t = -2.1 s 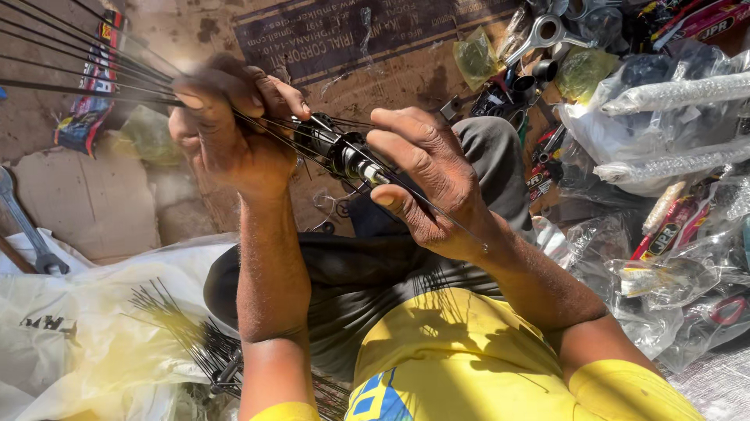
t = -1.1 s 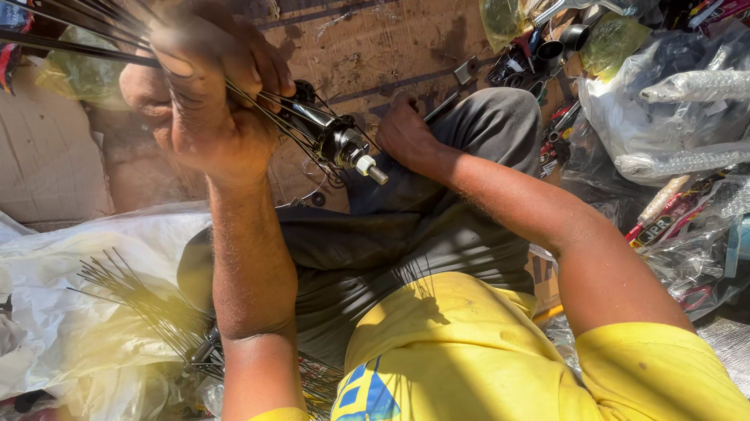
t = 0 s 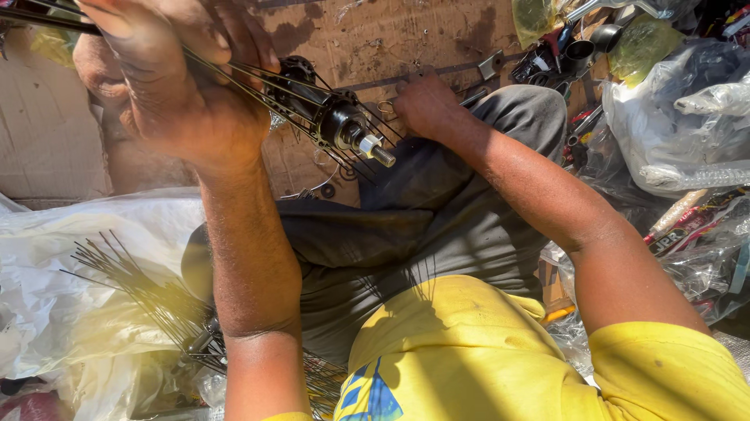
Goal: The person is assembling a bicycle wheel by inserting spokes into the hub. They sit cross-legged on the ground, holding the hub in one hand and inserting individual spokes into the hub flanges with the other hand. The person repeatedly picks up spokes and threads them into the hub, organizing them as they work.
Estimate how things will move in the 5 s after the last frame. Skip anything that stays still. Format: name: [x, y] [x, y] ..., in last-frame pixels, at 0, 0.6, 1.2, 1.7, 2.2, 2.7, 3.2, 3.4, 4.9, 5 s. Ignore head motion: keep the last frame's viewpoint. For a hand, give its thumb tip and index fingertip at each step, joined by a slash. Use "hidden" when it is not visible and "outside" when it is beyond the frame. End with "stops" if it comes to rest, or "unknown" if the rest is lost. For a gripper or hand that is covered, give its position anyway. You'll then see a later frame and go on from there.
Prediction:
black bicycle hub with spokes: [316, 108] [303, 122] [294, 134] [293, 136] [313, 171] [321, 139] [330, 156] [348, 178] [445, 232] [453, 245]
single black spoke: hidden [481, 154] [497, 194] [395, 213] hidden hidden hidden hidden hidden hidden
left hand: [140, 42]/outside [143, 49]/[187, 26] [109, 54]/[183, 62] [112, 49]/[206, 70] [221, 87]/[279, 120] [292, 94]/[324, 97] [324, 78]/[347, 91] [372, 99]/[371, 89] [459, 157]/[464, 145] [459, 184]/[458, 161]
right hand: [406, 116]/[407, 108] [576, 192]/[624, 170] [568, 239]/[610, 213] [443, 279]/[496, 181] [328, 75]/[327, 53] outside outside [397, 106]/[339, 51] [459, 174]/[432, 138] [502, 168]/[459, 140]

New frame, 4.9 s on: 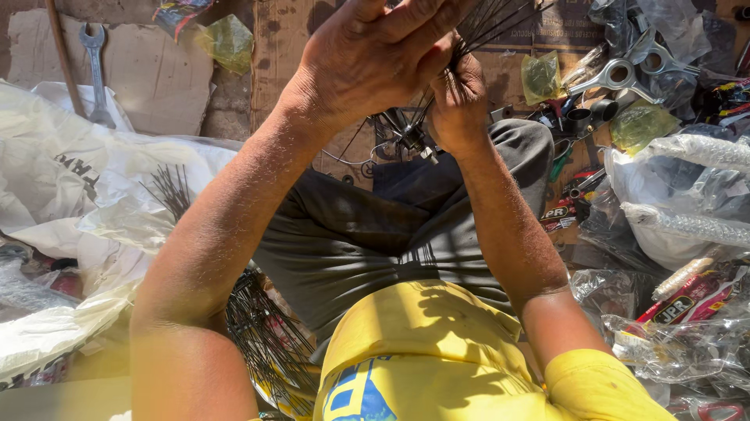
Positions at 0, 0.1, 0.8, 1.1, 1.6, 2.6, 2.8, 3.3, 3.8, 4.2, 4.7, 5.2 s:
black bicycle hub with spokes: [407, 119] [408, 123] [377, 98] [374, 104] [393, 83] [379, 98] [372, 95] [368, 35] [350, 22] [349, 24] [324, 34] [303, 31]
left hand: [419, 38]/[421, 23] [411, 47]/[411, 25] [348, 35]/[343, 44] [378, 54]/[348, 31] [375, 102]/[370, 70] outside outside outside outside [367, 42]/outside outside outside
right hand: [417, 52]/[404, 26] [445, 40]/[419, 21] [438, 35]/[407, 21] [434, 24]/[397, 8] [511, 5]/outside [444, 17]/[419, 6] [422, 34]/[383, 41] outside outside outside [378, 27]/outside [334, 26]/[315, 35]

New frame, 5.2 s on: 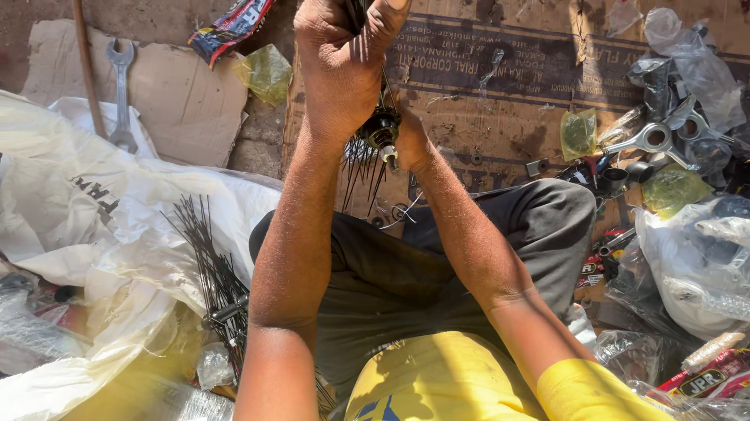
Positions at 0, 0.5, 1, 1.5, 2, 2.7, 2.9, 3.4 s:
black bicycle hub with spokes: [380, 119] [384, 154] [428, 199] [434, 204] [435, 215] [428, 209] [439, 221] [472, 205]
left hand: [397, 4]/[389, 26] [363, 78]/[381, 67] [421, 128]/[438, 112] [429, 143]/[452, 119] [421, 151]/[448, 132] [429, 152]/[457, 125] [455, 144]/[472, 130] [400, 148]/[441, 157]
right hand: [385, 89]/[361, 91] [398, 160]/[408, 144] [446, 183]/[448, 172] [417, 229]/[427, 197] [422, 231]/[434, 216] [532, 191]/[525, 185] [488, 148]/[493, 156] [438, 221]/[444, 203]

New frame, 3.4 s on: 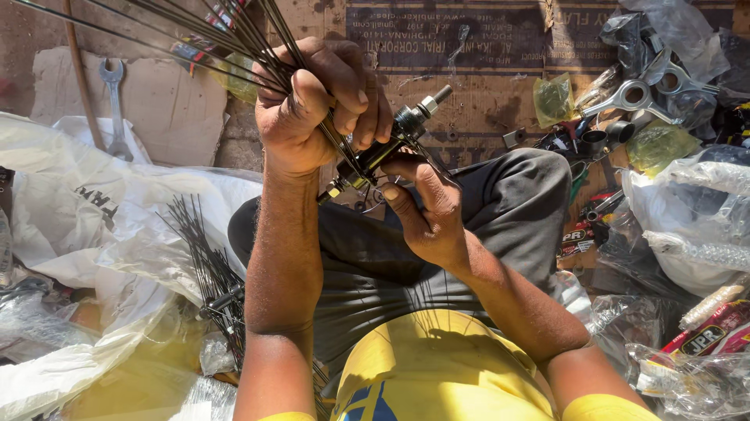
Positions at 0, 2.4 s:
right hand: [385, 185]/[389, 167] [224, 379]/[228, 369]

